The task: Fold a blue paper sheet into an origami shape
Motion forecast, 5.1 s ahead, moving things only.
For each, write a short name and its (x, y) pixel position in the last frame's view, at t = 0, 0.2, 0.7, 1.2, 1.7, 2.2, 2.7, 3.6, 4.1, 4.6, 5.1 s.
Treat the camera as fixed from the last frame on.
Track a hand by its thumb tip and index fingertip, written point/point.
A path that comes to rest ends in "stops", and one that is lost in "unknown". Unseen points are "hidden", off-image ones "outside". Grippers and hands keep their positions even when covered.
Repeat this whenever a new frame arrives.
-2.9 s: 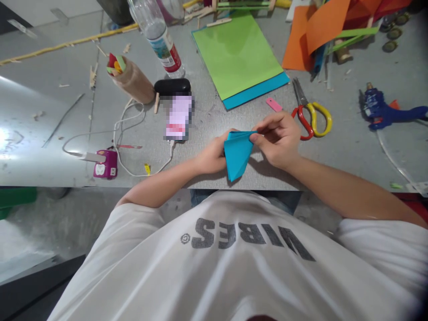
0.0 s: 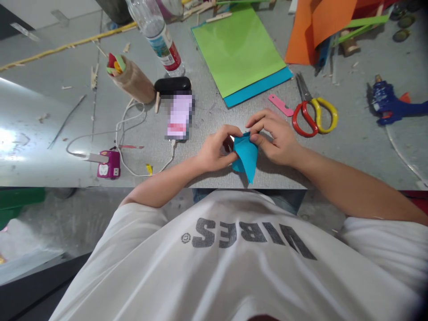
folded blue paper sheet: (245, 156) (251, 160) (256, 164) (261, 175) (254, 168) (254, 167) (261, 174) (252, 165) (241, 159) (240, 159) (237, 154)
left hand: (241, 155)/(241, 138) (242, 157)/(242, 145) (245, 169)/(236, 162) (237, 173)/(226, 164) (225, 154)/(217, 156) (226, 133)/(213, 144) (227, 147)/(217, 155) (230, 124)/(222, 141) (228, 119)/(219, 136) (245, 135)/(231, 142) (238, 137)/(233, 141)
right hand: (247, 142)/(248, 140) (248, 145)/(249, 143) (248, 147)/(248, 145) (262, 150)/(259, 154) (263, 149)/(255, 149) (260, 152)/(249, 146) (264, 153)/(259, 154) (268, 151)/(252, 152) (264, 136)/(256, 142) (257, 133)/(257, 141) (245, 146)/(246, 147)

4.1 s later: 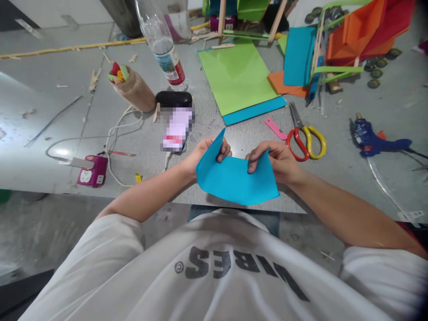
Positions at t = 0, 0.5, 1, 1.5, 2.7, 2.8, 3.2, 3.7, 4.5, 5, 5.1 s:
folded blue paper sheet: (237, 178) (236, 178) (232, 172) (235, 171) (234, 170) (235, 168) (237, 168) (244, 160) stops
left hand: (227, 139)/(215, 152) (242, 155)/(227, 159) (235, 156)/(229, 158) (242, 187)/(238, 165) (241, 180)/(237, 167) (241, 176)/(236, 165) (241, 174)/(238, 165) (237, 169)/(236, 161) stops
right hand: (261, 159)/(252, 162) (254, 155)/(253, 162) (241, 165)/(241, 166) (237, 178)/(240, 168) (243, 170)/(243, 165) (243, 171)/(245, 165) (238, 176)/(243, 167) (238, 169)/(238, 158) (246, 162)/(243, 156) stops

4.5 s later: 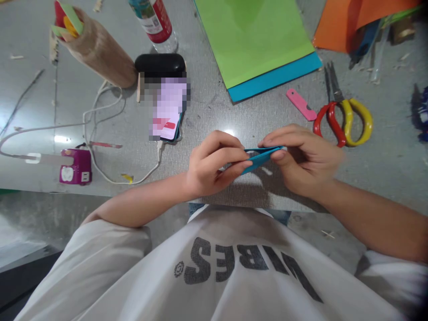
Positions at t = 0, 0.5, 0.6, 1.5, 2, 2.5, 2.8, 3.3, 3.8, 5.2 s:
left hand: (254, 170)/(248, 159) (252, 170)/(249, 159) (253, 168)/(250, 158) (252, 156)/(250, 155) (253, 159)/(256, 141) (252, 166)/(254, 150) (251, 159)/(250, 149) (253, 165)/(255, 159) (249, 152)/(254, 149) (259, 169)/(252, 163)
right hand: (263, 157)/(260, 149) (261, 155)/(260, 150) (261, 154)/(260, 150) (262, 152)/(266, 145) (267, 148)/(268, 147) (274, 149)/(275, 146) (270, 150)/(271, 145) (266, 155)/(269, 137) (264, 153)/(268, 143) (259, 159)/(264, 153)

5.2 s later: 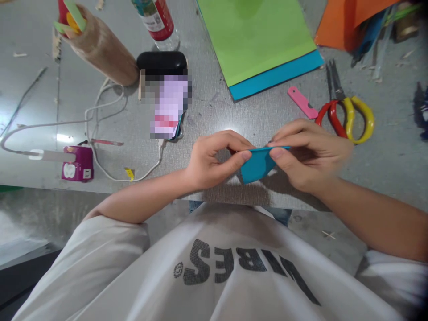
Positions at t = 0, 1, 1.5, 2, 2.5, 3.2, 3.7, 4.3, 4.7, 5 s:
folded blue paper sheet: (257, 162) (256, 146) (262, 127) (266, 95) (277, 105) (274, 111) (271, 136) (264, 144) (258, 136) (252, 133)
left hand: (259, 166)/(253, 160) (251, 143)/(238, 146) (251, 128)/(229, 139) (249, 117)/(229, 140) (260, 139)/(232, 152) (257, 145)/(233, 152) (253, 150)/(244, 148) (247, 147)/(242, 151) (237, 147)/(259, 124) (234, 140)/(253, 124)
right hand: (260, 155)/(265, 150) (271, 141)/(274, 151) (291, 111)/(302, 139) (267, 138)/(252, 132) (248, 134)/(254, 156) (271, 124)/(268, 133) (261, 146)/(280, 156) (267, 146)/(260, 144) (253, 142)/(249, 146) (250, 144)/(252, 149)

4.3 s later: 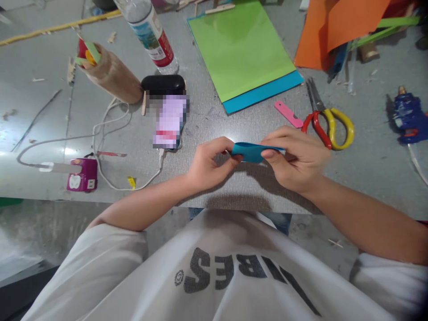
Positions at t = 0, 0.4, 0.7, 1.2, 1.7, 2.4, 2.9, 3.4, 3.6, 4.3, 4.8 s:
folded blue paper sheet: (254, 152) (249, 145) (244, 142) (235, 138) (237, 143) (242, 143) (242, 146) (243, 144) (241, 156) (233, 155) (231, 156)
left hand: (239, 155)/(236, 158) (231, 155)/(247, 135) (227, 149)/(243, 134) (245, 149)/(230, 142) (246, 174)/(251, 144) (248, 157)/(251, 130) (241, 157)/(245, 126) (248, 161)/(245, 125) (245, 174)/(249, 133) (236, 173)/(243, 138) (233, 181)/(220, 177)
right hand: (255, 153)/(250, 151) (246, 150)/(242, 154) (244, 152)/(246, 157) (239, 147)/(250, 154) (245, 149)/(245, 137) (251, 145)/(249, 145) (254, 162)/(236, 156) (267, 152)/(255, 149) (251, 144)/(247, 146) (242, 176)/(235, 163) (240, 180)/(231, 153)

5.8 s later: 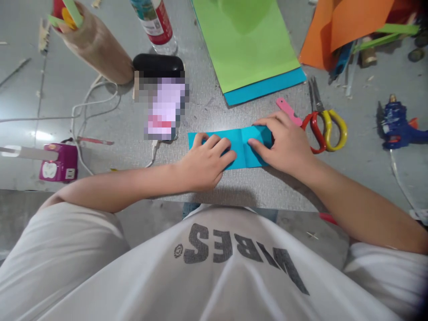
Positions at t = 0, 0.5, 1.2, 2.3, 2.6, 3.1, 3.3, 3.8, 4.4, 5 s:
folded blue paper sheet: (235, 148) (234, 150) (236, 137) (235, 133) (233, 131) (233, 132) (233, 132) (233, 132) (232, 130) (231, 128)
left hand: (220, 163)/(227, 159) (232, 168)/(232, 157) (226, 156)/(237, 153) (224, 161)/(244, 158) (223, 162)/(246, 158) (225, 163)/(246, 158) (224, 164)/(247, 158) (224, 164)/(246, 157) (229, 163)/(246, 155) (230, 163)/(248, 153)
right hand: (249, 141)/(250, 126) (251, 139)/(253, 132) (254, 148)/(247, 133) (251, 156)/(244, 144) (251, 158)/(245, 135) (254, 158)/(257, 116) (252, 155)/(248, 121) (241, 147)/(253, 152) (244, 140)/(248, 144) (243, 142)/(243, 144)

